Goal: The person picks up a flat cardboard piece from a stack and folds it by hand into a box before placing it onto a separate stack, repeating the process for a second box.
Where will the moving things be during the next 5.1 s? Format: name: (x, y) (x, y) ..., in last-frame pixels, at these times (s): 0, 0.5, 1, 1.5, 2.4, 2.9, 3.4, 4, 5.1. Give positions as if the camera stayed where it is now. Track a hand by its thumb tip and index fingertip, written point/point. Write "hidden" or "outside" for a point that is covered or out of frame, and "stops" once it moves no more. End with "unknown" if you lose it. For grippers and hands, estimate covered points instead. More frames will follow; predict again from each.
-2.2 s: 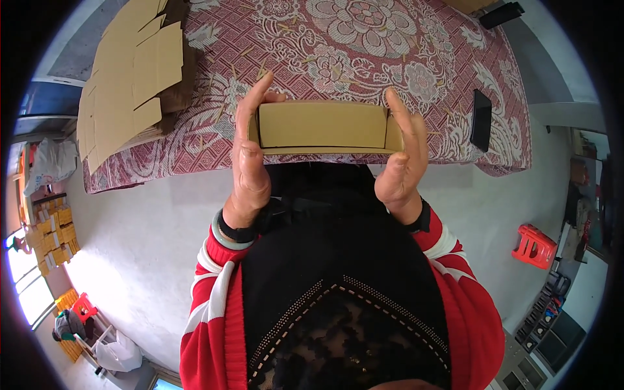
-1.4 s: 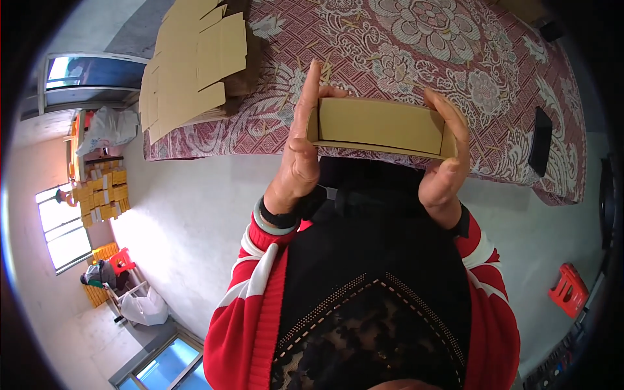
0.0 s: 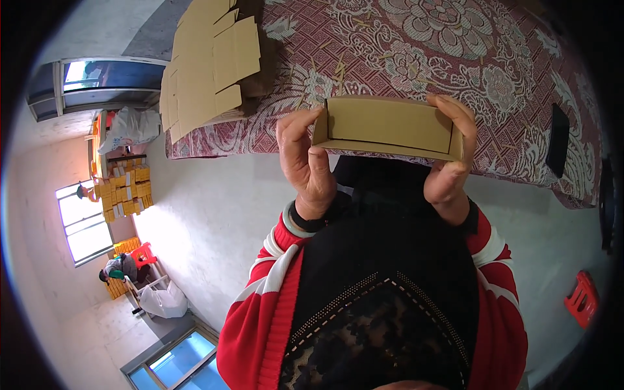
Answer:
brown cardboard box: (388, 127) (388, 121) (371, 104) (363, 95) (408, 157) (400, 184) (400, 227) (397, 225) outside
left hand: (320, 147)/(315, 112) (326, 123)/(320, 104) (325, 99)/(322, 87) (332, 80)/(323, 68) (350, 55)/(350, 51) (368, 48)/(362, 46) (441, 95)/(411, 74) (436, 104)/(413, 53) outside
right hand: (459, 165)/(440, 100) (466, 146)/(451, 85) (465, 127)/(457, 75) (459, 98)/(456, 64) (463, 84)/(442, 63) (452, 85)/(436, 64) (452, 89)/(436, 67) (456, 79)/(437, 65) (466, 109)/(465, 107)

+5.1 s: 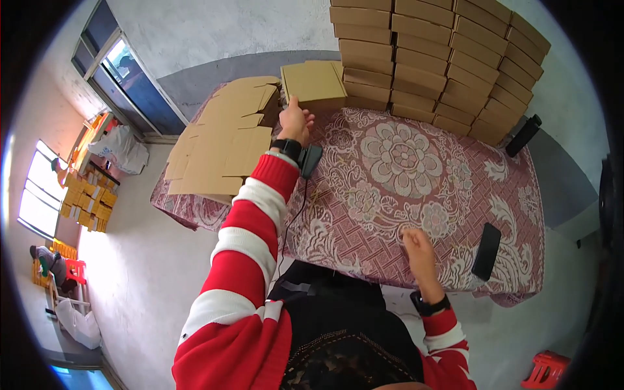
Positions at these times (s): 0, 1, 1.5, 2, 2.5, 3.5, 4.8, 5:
brown cardboard box: (313, 85) (315, 67) (320, 65) (311, 72) stops
die-cut cardboard box blank: (222, 138) (222, 138) (222, 138) (222, 138) (222, 138) (223, 138) (281, 176) (319, 219)
left hand: (292, 94)/(302, 106) (291, 70)/(294, 70) (326, 79)/(303, 75) (359, 107)/(348, 100) (279, 192)/(277, 181) (237, 174)/(235, 164) (270, 240)/(268, 244) (292, 286)/(293, 282)
right hand: (404, 236)/(403, 234) (394, 250)/(393, 248) (397, 248)/(396, 246) (398, 245)/(398, 244) (387, 234)/(383, 235) (313, 255)/(312, 254) (363, 191)/(336, 196) (383, 204)/(365, 199)

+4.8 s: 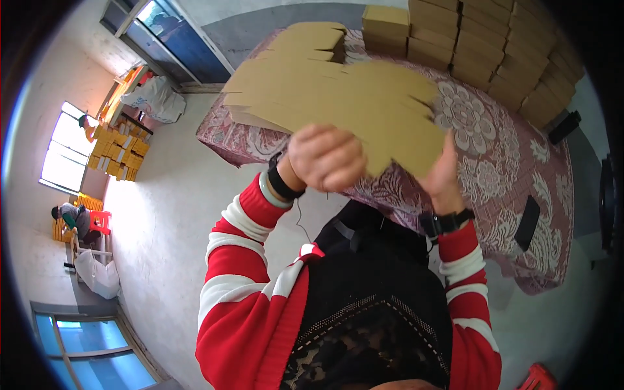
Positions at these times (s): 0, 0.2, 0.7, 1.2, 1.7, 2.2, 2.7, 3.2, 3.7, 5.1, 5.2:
die-cut cardboard box blank: (351, 107) (384, 155) (407, 162) (419, 163) (420, 173) (422, 170) (423, 176) (424, 173) (426, 173) (423, 180) (423, 181)
left hand: (355, 155)/(357, 155) (369, 208)/(373, 203) (341, 160)/(335, 142) (356, 166)/(350, 140) (363, 169)/(366, 145) (369, 159)/(368, 137) (378, 147)/(380, 121) (378, 139)/(375, 108) (379, 141)/(385, 119) (386, 137)/(397, 114) (385, 136)/(396, 113)
right hand: (432, 131)/(406, 132) (447, 148)/(431, 142) (452, 179)/(448, 164) (444, 197)/(445, 187) (437, 211)/(439, 190) (460, 226)/(467, 194) (486, 175)/(470, 147) (453, 152)/(448, 131) (435, 136)/(431, 119) (454, 141)/(437, 125) (455, 141)/(437, 126)

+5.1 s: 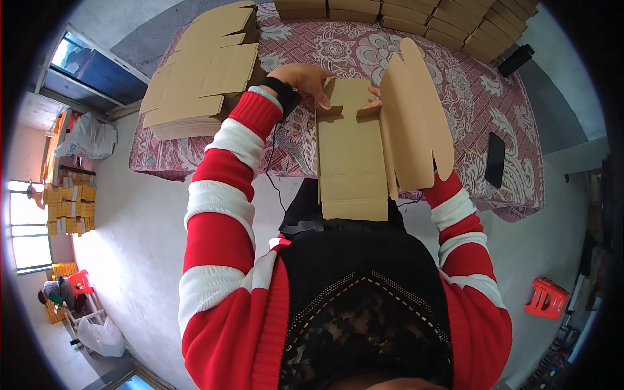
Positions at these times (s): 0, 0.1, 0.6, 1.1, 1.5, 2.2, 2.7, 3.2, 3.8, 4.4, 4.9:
die-cut cardboard box blank: (375, 141) (376, 142) (375, 145) (377, 144) (375, 141) (378, 144) (377, 146) (376, 146) (373, 142) (368, 137) (367, 131)
left hand: (325, 108)/(332, 80) (324, 107)/(331, 80) (324, 109)/(326, 90) (321, 105)/(326, 77) (323, 101)/(326, 69) (325, 101)/(334, 93) (342, 121)/(351, 102) (347, 116)/(348, 98) (361, 108)/(354, 104) (337, 103)/(337, 102) (315, 102)/(315, 101)
right hand: (404, 99)/(380, 85) (405, 99)/(381, 86) (395, 102)/(374, 89) (394, 106)/(373, 93) (395, 102)/(377, 99) (416, 107)/(394, 102) (419, 115)/(395, 106) (414, 114)/(391, 110) (415, 118)/(392, 111) (416, 122)/(394, 118) (412, 106)/(396, 101)

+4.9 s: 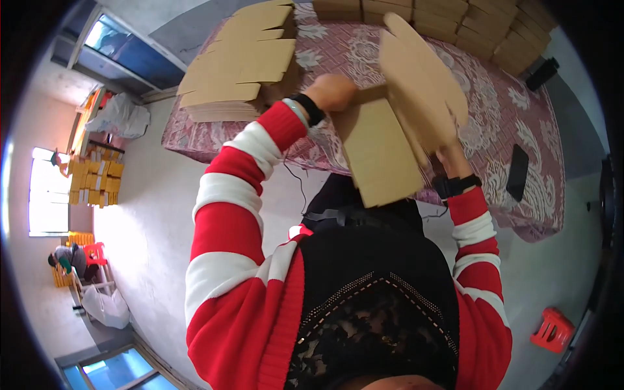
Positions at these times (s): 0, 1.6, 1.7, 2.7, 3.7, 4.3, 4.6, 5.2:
die-cut cardboard box blank: (395, 132) (392, 117) (390, 117) (366, 135) (364, 159) (364, 160) (364, 162) (362, 166)
left hand: (346, 99)/(347, 98) (350, 154)/(349, 142) (347, 154)/(346, 144) (341, 128)/(357, 118) (356, 124)/(364, 136) (350, 129)/(356, 130) (341, 127)/(351, 128) (341, 126)/(351, 119)
right hand: (439, 110)/(424, 105) (438, 134)/(460, 118) (438, 133)/(460, 116) (414, 137)/(418, 124) (402, 129)/(410, 106) (402, 119)/(410, 111) (406, 134)/(411, 122) (406, 150)/(405, 140)

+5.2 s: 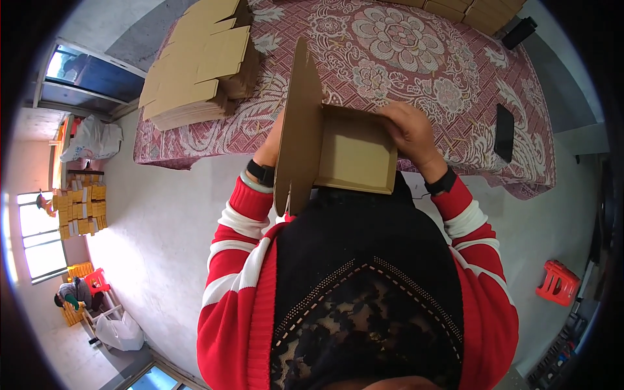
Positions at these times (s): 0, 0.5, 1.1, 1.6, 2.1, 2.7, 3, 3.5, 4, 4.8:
die-cut cardboard box blank: (338, 146) (336, 149) (336, 147) (337, 148) (340, 146) (342, 145) (341, 144) (343, 142) (349, 121) (381, 108)
left hand: (310, 107)/(320, 98) (320, 122)/(328, 108) (321, 118)/(328, 106) (317, 115)/(325, 103) (319, 115)/(327, 106) (319, 120)/(323, 106) (319, 121)/(324, 109) (313, 108)/(321, 101) (287, 106)/(297, 107) (307, 107)/(302, 87)
right hand: (383, 123)/(380, 112) (368, 131)/(370, 115) (359, 115)/(361, 109) (342, 109)/(341, 105) (367, 120)/(371, 113) (382, 119)/(383, 114) (373, 118)/(376, 114) (367, 109)/(368, 106) (418, 72)/(410, 65) (463, 132)/(447, 111)

